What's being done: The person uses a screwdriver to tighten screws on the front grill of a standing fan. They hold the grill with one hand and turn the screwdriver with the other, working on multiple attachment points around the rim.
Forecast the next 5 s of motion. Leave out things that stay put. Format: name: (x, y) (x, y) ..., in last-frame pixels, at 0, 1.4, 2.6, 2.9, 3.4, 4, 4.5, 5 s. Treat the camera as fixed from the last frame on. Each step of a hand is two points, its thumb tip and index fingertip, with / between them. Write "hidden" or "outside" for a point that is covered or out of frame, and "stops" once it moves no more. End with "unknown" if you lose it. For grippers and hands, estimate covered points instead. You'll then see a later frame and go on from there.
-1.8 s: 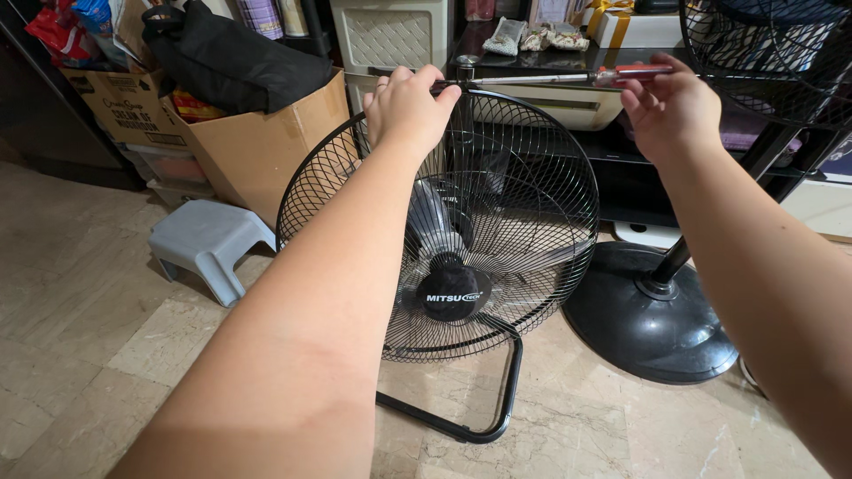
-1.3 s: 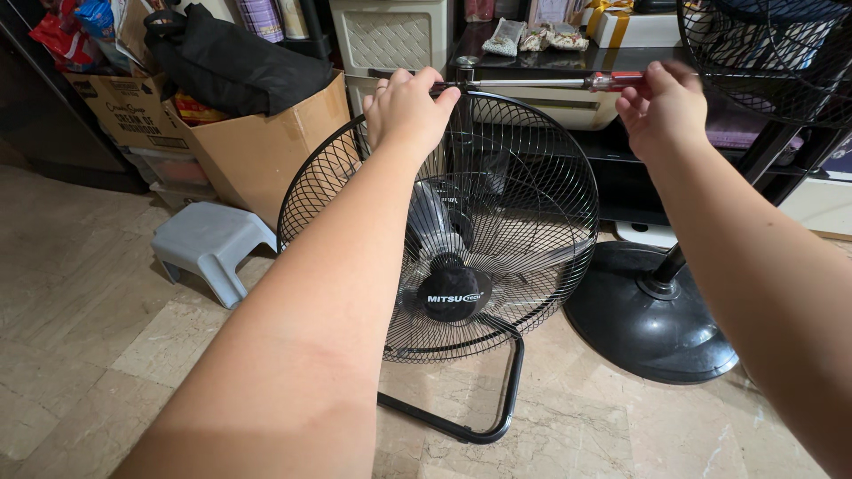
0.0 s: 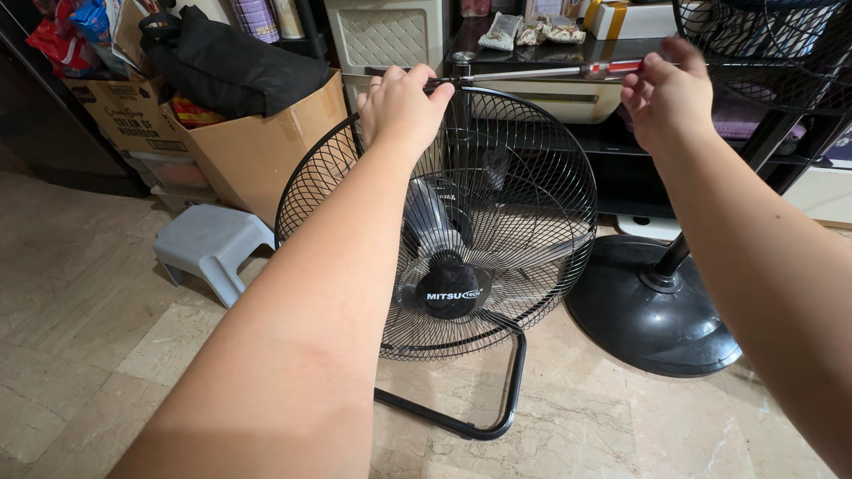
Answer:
right hand: (655, 57)/(656, 45) (653, 72)/(654, 55) (666, 67)/(652, 52) (659, 58)/(643, 69) (657, 60)/(643, 68) (662, 48)/(658, 55) (662, 56)/(657, 44) (662, 55)/(648, 60)

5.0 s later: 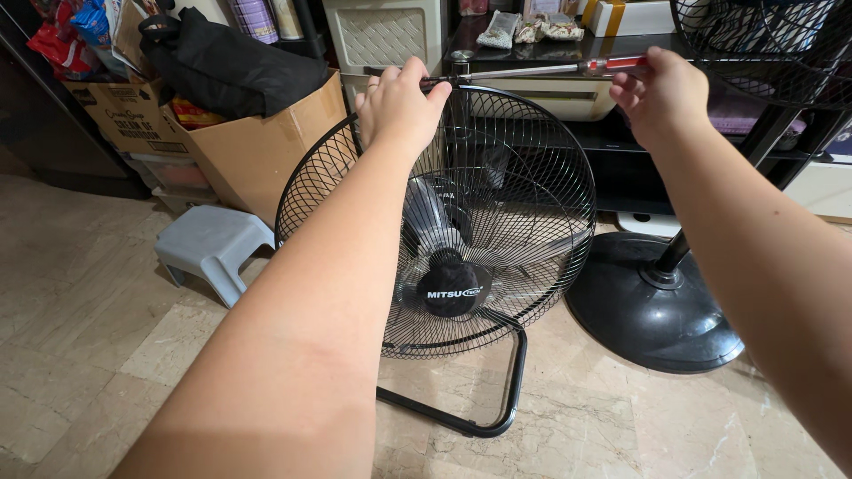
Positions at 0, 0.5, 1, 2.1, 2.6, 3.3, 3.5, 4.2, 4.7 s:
red-handled screwdriver: (575, 68) (575, 70) (573, 66) (573, 69) (575, 70) (576, 68) (600, 75) (625, 138) (524, 125)
left hand: (446, 87)/(422, 81) (447, 87)/(423, 81) (446, 86)/(422, 79) (446, 85)/(421, 80) (447, 87)/(422, 80) (430, 92)/(418, 83) (432, 93)/(422, 87) (425, 94)/(420, 92) (425, 95)/(419, 93)
right hand: (659, 50)/(645, 55) (656, 58)/(648, 49) (655, 57)/(646, 43) (660, 44)/(645, 55) (660, 43)/(650, 54) (651, 55)/(648, 55) (687, 51)/(677, 60) (551, 81)/(562, 69) (482, 141)/(510, 137)

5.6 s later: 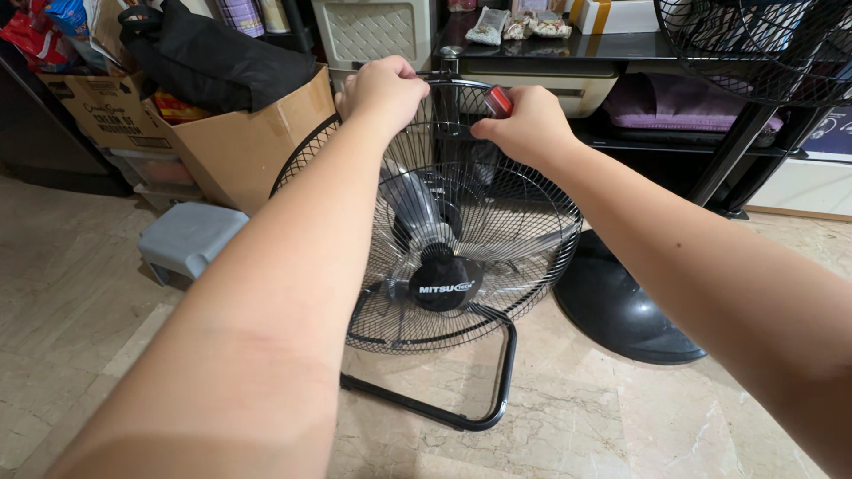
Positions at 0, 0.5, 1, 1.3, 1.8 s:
red-handled screwdriver: (516, 120) (552, 165) (607, 57) (581, 45) (561, 52)
left hand: (424, 89)/(413, 84) (459, 101)/(413, 74) stops
right hand: (477, 132)/(504, 130) (487, 112)/(509, 104) outside/(680, 15) (690, 29)/(651, 41) (647, 33)/(625, 32)

